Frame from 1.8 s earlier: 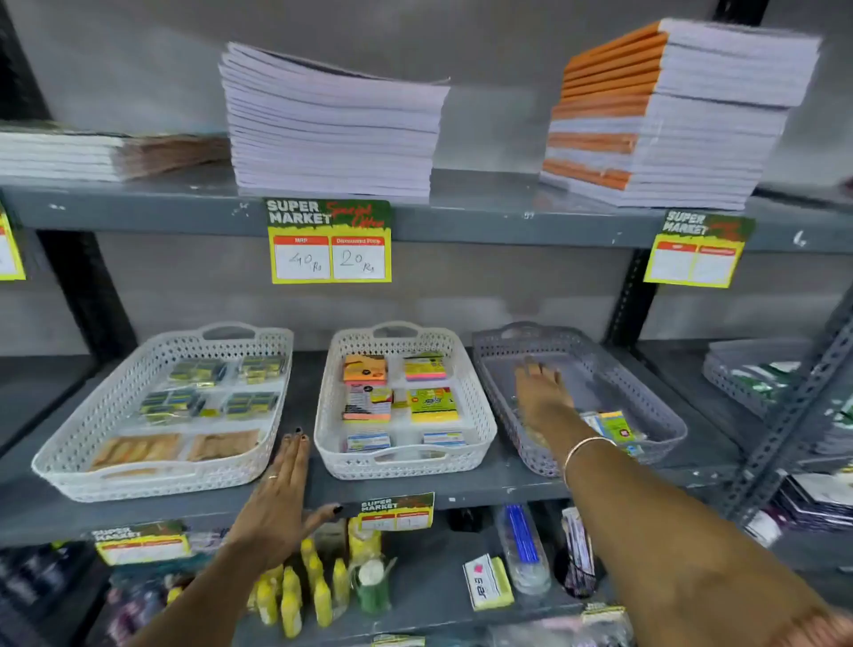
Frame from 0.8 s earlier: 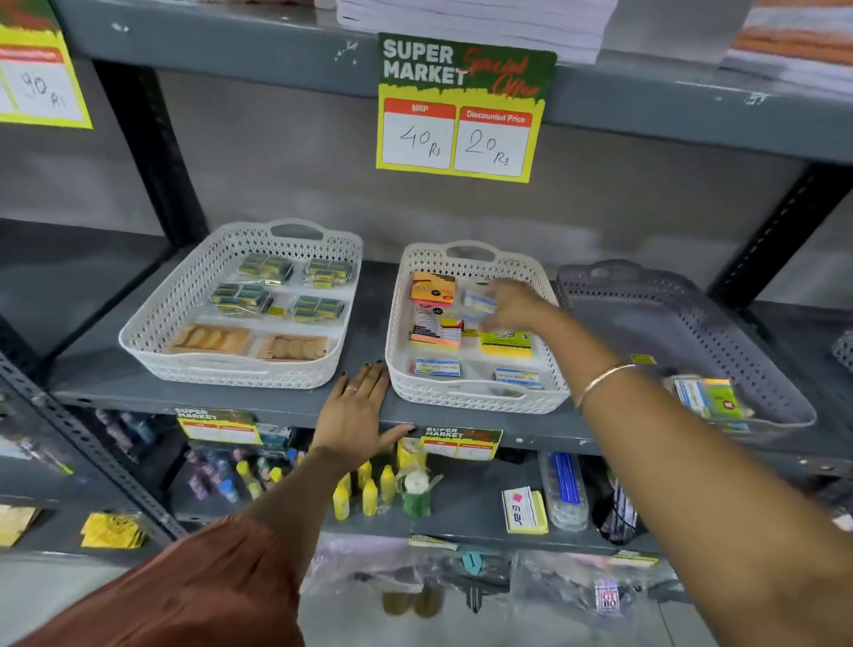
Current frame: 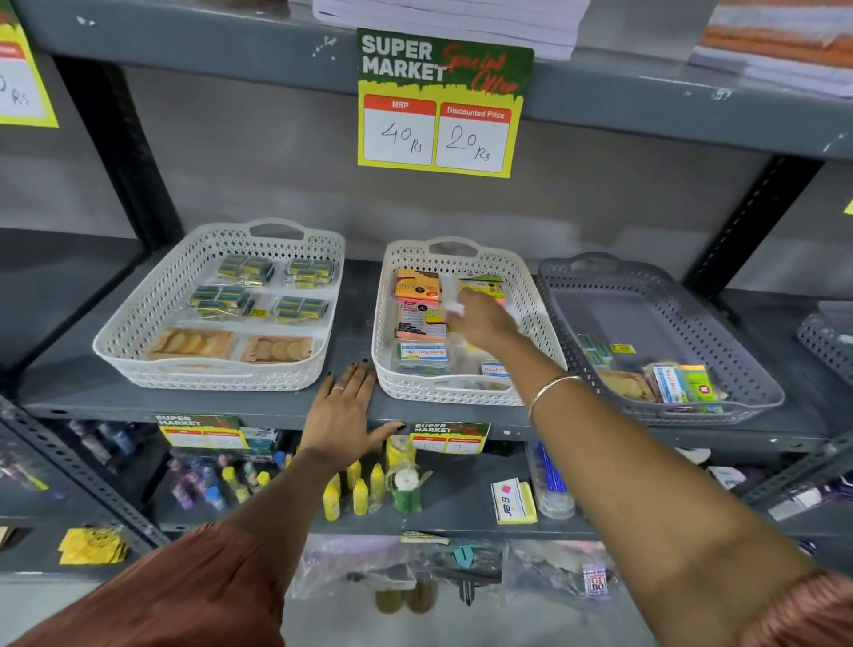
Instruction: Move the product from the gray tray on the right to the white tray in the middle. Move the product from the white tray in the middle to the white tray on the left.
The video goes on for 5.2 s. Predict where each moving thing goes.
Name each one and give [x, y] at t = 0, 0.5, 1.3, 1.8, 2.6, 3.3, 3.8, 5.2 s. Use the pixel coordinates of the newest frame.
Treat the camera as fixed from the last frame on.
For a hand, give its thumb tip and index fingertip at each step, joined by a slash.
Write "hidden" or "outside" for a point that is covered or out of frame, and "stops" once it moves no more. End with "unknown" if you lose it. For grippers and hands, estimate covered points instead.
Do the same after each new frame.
tan box with round pieces: [624, 384] [582, 343] [508, 271] [249, 323] [263, 340] [278, 339] stops
left hand: [402, 417]/[370, 367] [401, 418]/[369, 373] [311, 428]/[281, 393] [164, 417]/[105, 365] [166, 416]/[108, 368] [392, 427]/[362, 387] [399, 422]/[369, 372] [399, 422]/[367, 375]
right hand: [446, 315]/[457, 302] [610, 369]/[608, 354] [479, 264]/[493, 256] [244, 341]/[260, 314] [263, 356]/[263, 308] [522, 286]/[523, 264] [628, 366]/[640, 354] [501, 318]/[502, 306]

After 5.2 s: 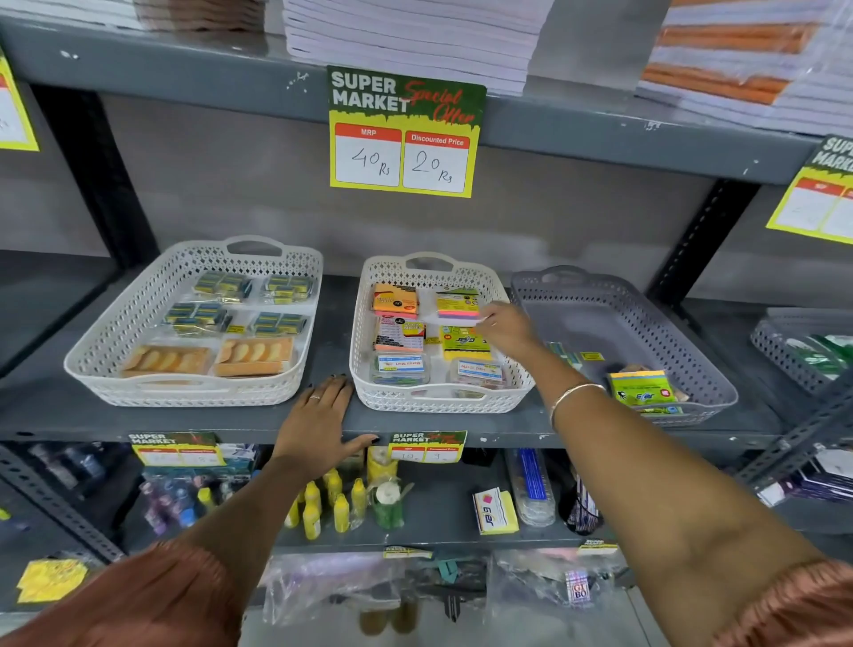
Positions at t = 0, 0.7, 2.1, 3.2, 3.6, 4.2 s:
clear pack of small green boxes: [562, 355] [557, 352] [266, 312] [266, 321] stops
green sticky note pack: [642, 390] [642, 390] [642, 390] [642, 390] [658, 374] [534, 303]
right hand: [475, 328]/[476, 318] [569, 360]/[581, 352] [285, 319]/[277, 298] [556, 312]/[564, 307] [597, 374]/[634, 365] [521, 291]/[576, 272]

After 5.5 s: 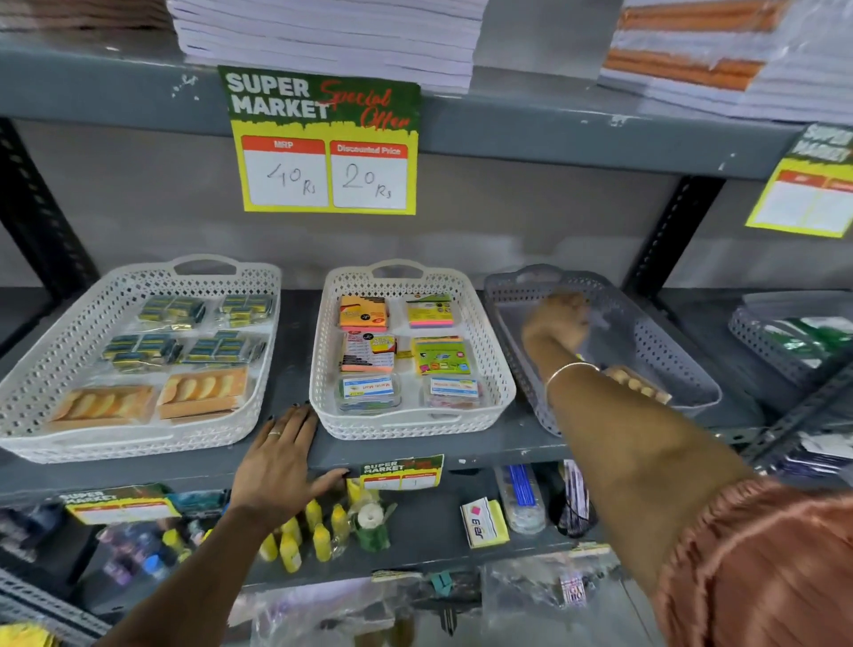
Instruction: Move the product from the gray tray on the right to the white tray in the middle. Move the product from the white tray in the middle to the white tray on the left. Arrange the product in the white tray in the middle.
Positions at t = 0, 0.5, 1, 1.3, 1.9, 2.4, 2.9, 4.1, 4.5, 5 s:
tan box with round pieces: [637, 386] [645, 381] [652, 377] [555, 335] [191, 312] [68, 399] [97, 394] stops
left hand: [349, 456]/[309, 421] [346, 463]/[310, 419] [350, 458]/[310, 419] [343, 465]/[311, 413] [60, 502]/outside [60, 483]/[15, 461] outside [125, 356]/[129, 314] [134, 366]/[147, 328] [210, 324]/[204, 287]

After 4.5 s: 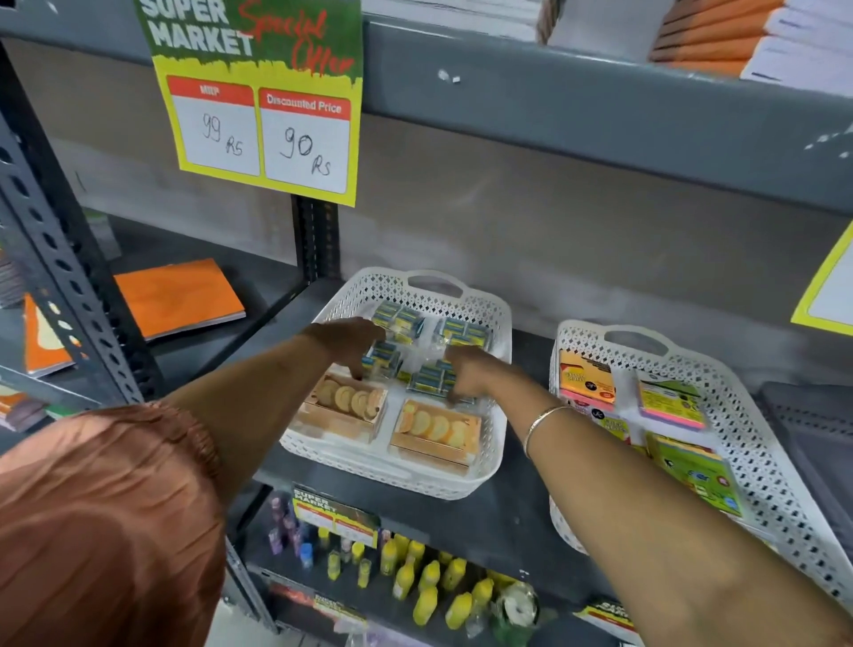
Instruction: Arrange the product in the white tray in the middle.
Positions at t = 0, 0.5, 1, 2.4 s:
clear clip box with blue-white label: [619, 497] [619, 497] [630, 497] [580, 488]
clear pin box with blue-white label: [723, 538] [723, 538] [712, 527] [701, 532]
left hand: [367, 374]/[381, 336] [450, 356]/[448, 314] [636, 531]/[632, 469] [576, 454]/[594, 410]
right hand: [447, 403]/[449, 362] [561, 358]/[560, 331] [716, 552]/[690, 491] [685, 500]/[663, 434]

